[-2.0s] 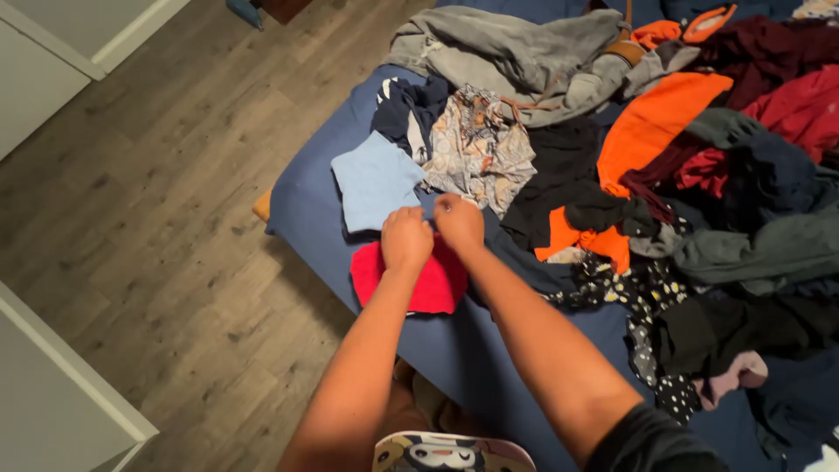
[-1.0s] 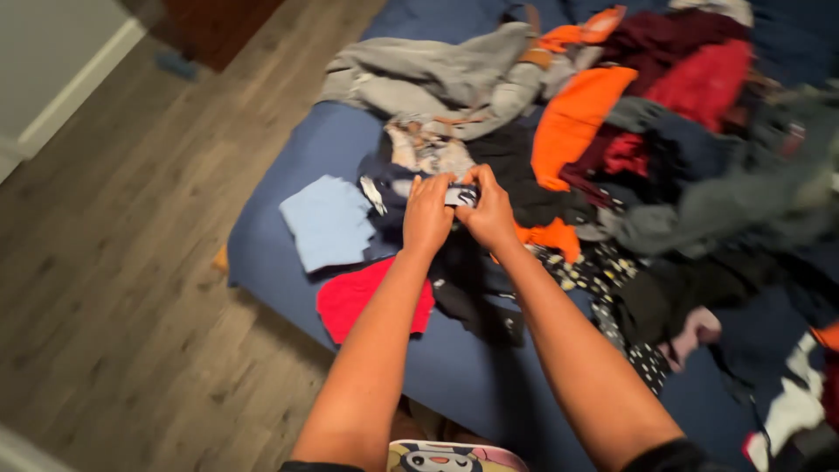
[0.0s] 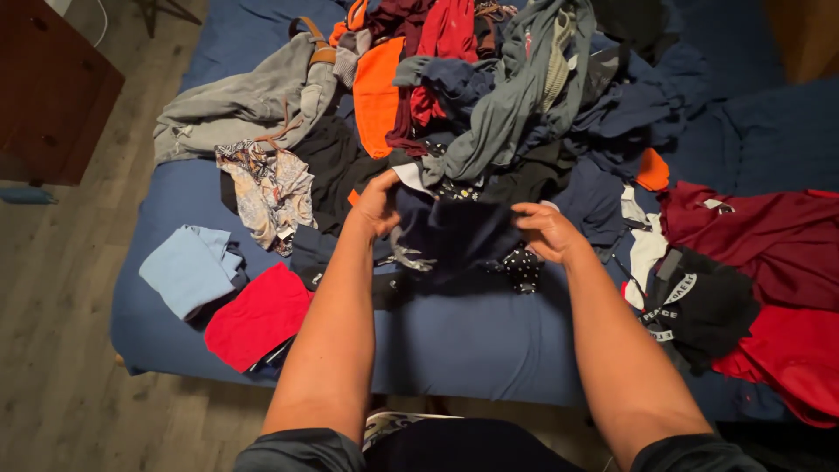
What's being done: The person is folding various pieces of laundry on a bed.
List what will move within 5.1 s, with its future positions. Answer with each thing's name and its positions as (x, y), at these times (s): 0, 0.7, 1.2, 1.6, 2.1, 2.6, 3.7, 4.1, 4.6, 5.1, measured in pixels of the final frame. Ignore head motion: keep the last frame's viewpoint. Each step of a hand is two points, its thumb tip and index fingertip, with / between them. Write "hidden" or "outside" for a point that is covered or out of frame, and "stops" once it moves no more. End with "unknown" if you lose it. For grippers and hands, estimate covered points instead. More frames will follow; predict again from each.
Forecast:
navy underwear with white bunny print: (452, 229) (463, 240) (470, 204) (447, 204) (435, 204) (458, 192) (354, 227) (287, 289) (245, 317) (259, 321)
left hand: (407, 169)/(421, 167) (400, 202)/(397, 204) (385, 168)/(380, 148) (400, 146)/(399, 146) (394, 154)/(445, 159) (441, 165)/(450, 168) (324, 239)/(320, 227) (253, 282)/(247, 279) (240, 327)/(206, 313) (292, 346)/(249, 302)
right hand: (519, 217)/(512, 213) (515, 249)/(533, 226) (558, 192)/(551, 169) (483, 156)/(473, 158) (464, 149)/(442, 146) (498, 150)/(500, 146) (375, 227)/(361, 194) (290, 252)/(291, 244) (243, 299)/(228, 273) (276, 321)/(252, 302)

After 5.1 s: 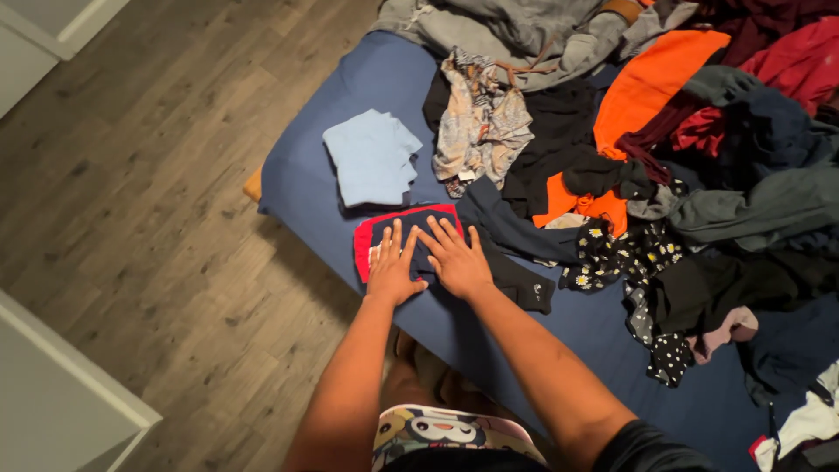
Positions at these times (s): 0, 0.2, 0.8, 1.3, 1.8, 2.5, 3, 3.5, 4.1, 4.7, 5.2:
black T-shirt with rainbow graphic: (556, 138) (556, 138) (556, 138) (556, 138) (577, 131) (667, 271) (750, 334) (818, 432) (823, 425) outside (811, 304)
left hand: (427, 289)/(415, 227) (422, 294)/(417, 229) (439, 262)/(423, 215) (524, 212)/(517, 160) (557, 171)/(534, 159) (704, 293)/(718, 290) (807, 368)/outside outside (792, 422)/(788, 399) outside (812, 196)/(798, 186)
right hand: (431, 262)/(421, 230) (433, 266)/(422, 236) (443, 252)/(438, 220) (517, 176)/(530, 155) (633, 159)/(622, 148) (759, 306)/(726, 291) outside outside outside outside outside

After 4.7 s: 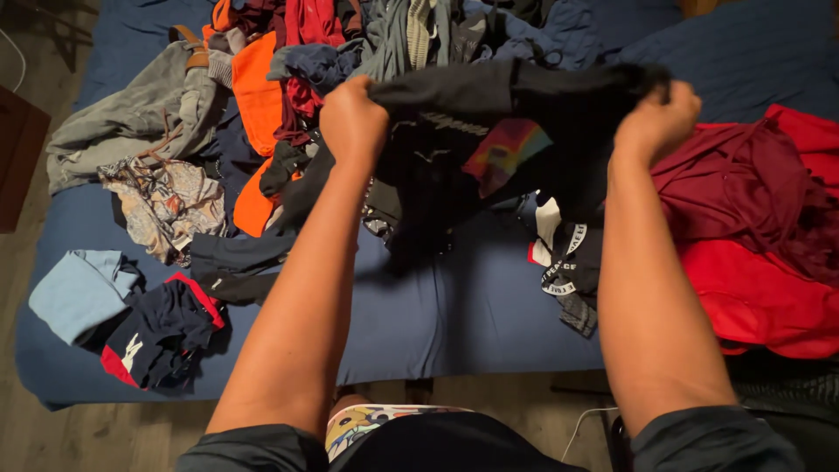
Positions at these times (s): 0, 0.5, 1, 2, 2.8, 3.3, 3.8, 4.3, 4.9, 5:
black T-shirt with rainbow graphic: (478, 151) (389, 136) (264, 134) (48, 35) (244, 227) (197, 222) (196, 205) (190, 198) (218, 188) (226, 188)
left hand: (374, 99)/(372, 86) (284, 86)/(284, 86) (119, 138)/(124, 137) outside (217, 318)/(207, 333) (90, 280)/(70, 265) (94, 270)/(81, 297) (100, 290)/(114, 294) (237, 212)/(218, 196) (244, 222)/(226, 204)
right hand: (661, 83)/(667, 82) (483, 64)/(486, 62) (334, 21)/(325, 33) outside (347, 174)/(362, 176) (217, 98)/(224, 100) (199, 194)/(196, 193) (103, 310)/(71, 268) (273, 136)/(281, 131) (298, 122)/(309, 114)

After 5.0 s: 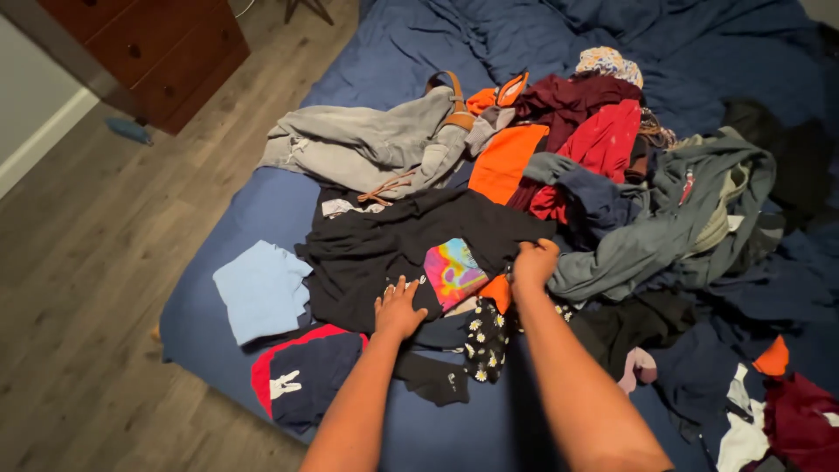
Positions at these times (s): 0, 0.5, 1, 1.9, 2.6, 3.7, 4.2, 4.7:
black T-shirt with rainbow graphic: (417, 256) (409, 251) (390, 256) (392, 254) (431, 237) (462, 278) (588, 403) outside
left hand: (426, 312)/(415, 279) (339, 291)/(327, 287) (323, 299)/(304, 293) (335, 249)/(340, 253) (418, 257)/(404, 261) (446, 299)/(460, 278) (588, 425)/(586, 374) (589, 428)/(581, 410)
right hand: (525, 239)/(540, 237) (520, 194)/(525, 198) (368, 304)/(371, 278) (379, 286)/(379, 284) (484, 256)/(495, 247) (515, 246)/(478, 248) (621, 396)/(606, 362) (609, 440)/(585, 428)

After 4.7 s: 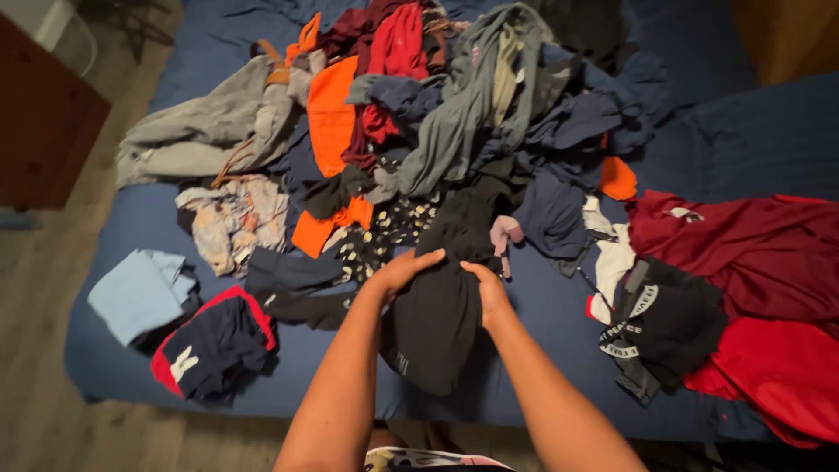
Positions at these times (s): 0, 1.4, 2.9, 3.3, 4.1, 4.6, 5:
black T-shirt with rainbow graphic: (435, 315) (399, 324) stops
sheer black daisy-print garment: (387, 236) (390, 234) (425, 111) (378, 116) (236, 92) (285, 13) (336, 166)
left hand: (437, 257)/(439, 252) (372, 268)/(366, 261) (429, 79)/(433, 73) (332, 66)/(337, 53) outside/(7, 12) (199, 51)/(210, 44) (236, 106)/(261, 102)
right hand: (466, 264)/(451, 266) (389, 292)/(389, 276) (454, 184)/(467, 156) (410, 182)/(415, 184) (434, 98)/(421, 77) (411, 10)/(402, 15) (404, 105)/(404, 104)

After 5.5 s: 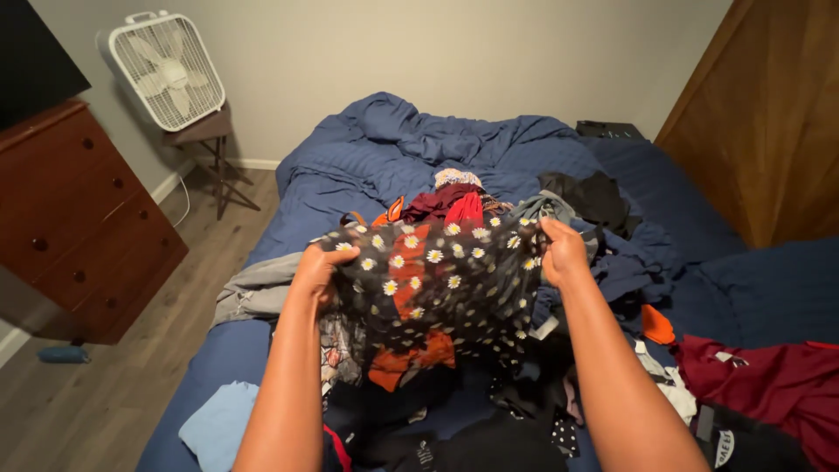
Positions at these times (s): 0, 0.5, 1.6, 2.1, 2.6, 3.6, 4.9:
sheer black daisy-print garment: (439, 282) (452, 278) (462, 330) (436, 294) (451, 311) (456, 242) (565, 359)
left hand: (352, 244)/(353, 233) (355, 251)/(336, 222) (453, 231)/(458, 226) (391, 217)/(394, 226) (416, 225)/(430, 230) (424, 274)/(416, 243) (548, 325)/(575, 340)
right hand: (546, 219)/(539, 219) (589, 214)/(584, 212) (469, 225)/(463, 212) (481, 278)/(476, 280) (475, 295)/(468, 282) (466, 255)/(449, 246) (597, 372)/(588, 353)

